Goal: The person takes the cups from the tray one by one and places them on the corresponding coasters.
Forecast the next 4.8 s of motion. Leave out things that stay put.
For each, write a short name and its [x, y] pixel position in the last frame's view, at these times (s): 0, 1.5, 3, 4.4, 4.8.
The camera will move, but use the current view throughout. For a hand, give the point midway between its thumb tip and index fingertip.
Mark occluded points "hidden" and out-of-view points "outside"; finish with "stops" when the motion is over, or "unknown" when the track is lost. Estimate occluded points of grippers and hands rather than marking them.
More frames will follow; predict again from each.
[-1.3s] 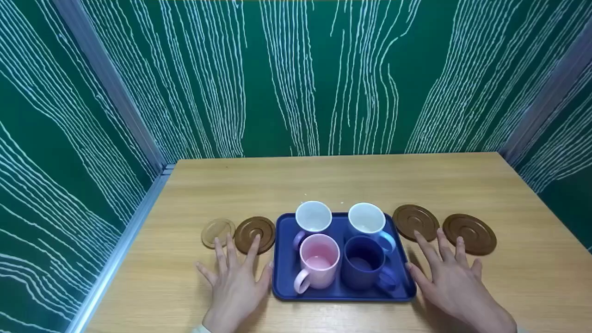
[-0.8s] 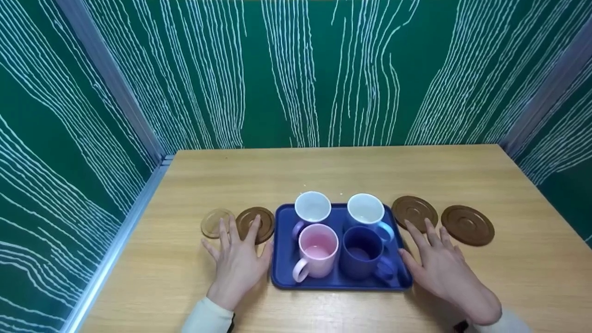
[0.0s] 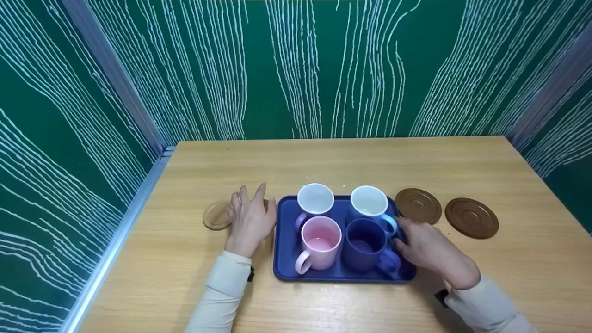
small dark brown coaster: hidden [256, 215] [256, 215] [258, 208] [259, 203]
left hand: [280, 190] [286, 211] [286, 213] [282, 207] [284, 200]
right hand: [404, 230] [408, 237] [411, 239] stops

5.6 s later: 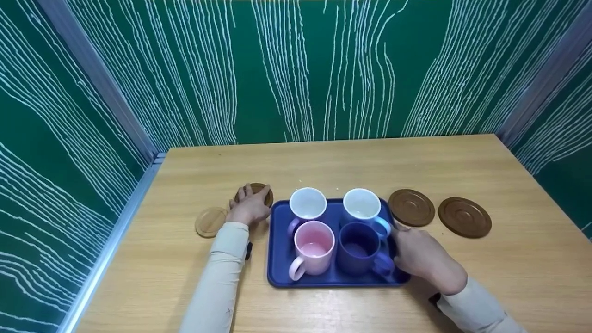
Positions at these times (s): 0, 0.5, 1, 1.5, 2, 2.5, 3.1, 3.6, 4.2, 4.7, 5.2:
small dark brown coaster: [253, 198] [256, 191] [263, 186] [271, 183] [280, 182] [285, 181] stops
left hand: [279, 195] [281, 188] [287, 183] [294, 180] [302, 180] [307, 181] [310, 180] [299, 174] [284, 175] [281, 187] [286, 214]

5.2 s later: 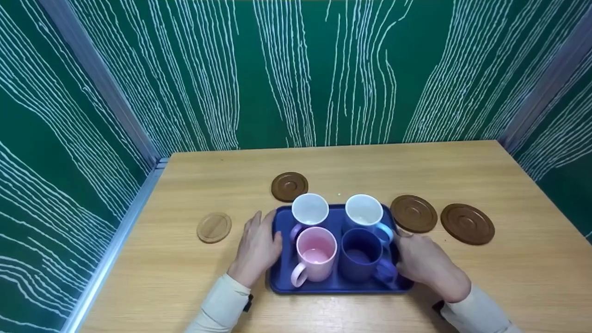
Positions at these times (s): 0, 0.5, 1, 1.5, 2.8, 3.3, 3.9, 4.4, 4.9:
left hand: [288, 219] [291, 235] [290, 239] stops
right hand: [409, 249] [407, 249] [407, 248] [406, 247] [406, 243] [431, 212] [434, 202] [423, 210] [418, 210]

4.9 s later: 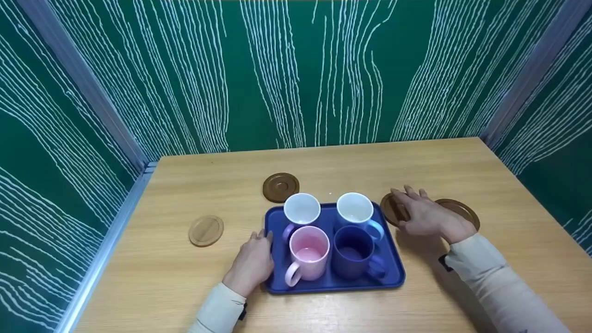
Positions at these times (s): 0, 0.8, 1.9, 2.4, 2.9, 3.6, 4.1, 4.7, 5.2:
medium dark brown coaster: [403, 210] [403, 209] [399, 201] [395, 196] [388, 187] [373, 182] [360, 179] [350, 180] [348, 180]
right hand: [406, 205] [404, 209] [399, 200] [395, 192] [388, 184] [377, 179] [361, 179] [355, 179] [355, 179]

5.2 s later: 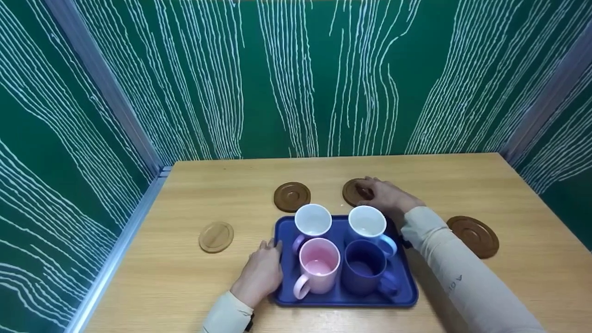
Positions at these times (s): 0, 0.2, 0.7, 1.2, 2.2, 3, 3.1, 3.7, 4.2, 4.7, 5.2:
right hand: [367, 192] [373, 189] [394, 183] [407, 189] [412, 233] [406, 246] stops

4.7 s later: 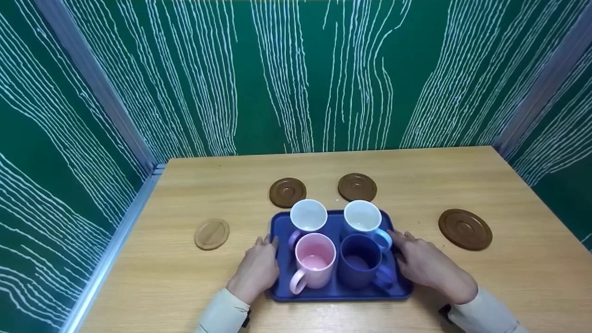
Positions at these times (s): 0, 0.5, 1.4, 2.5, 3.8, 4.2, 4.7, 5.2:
light wooden coaster: [212, 234] [212, 234] [212, 234] [212, 234] [212, 233] [217, 231] [227, 223] [232, 211]
left hand: [287, 245] [287, 245] [281, 234] [235, 215] [234, 228] [240, 226] [250, 216] [257, 202]

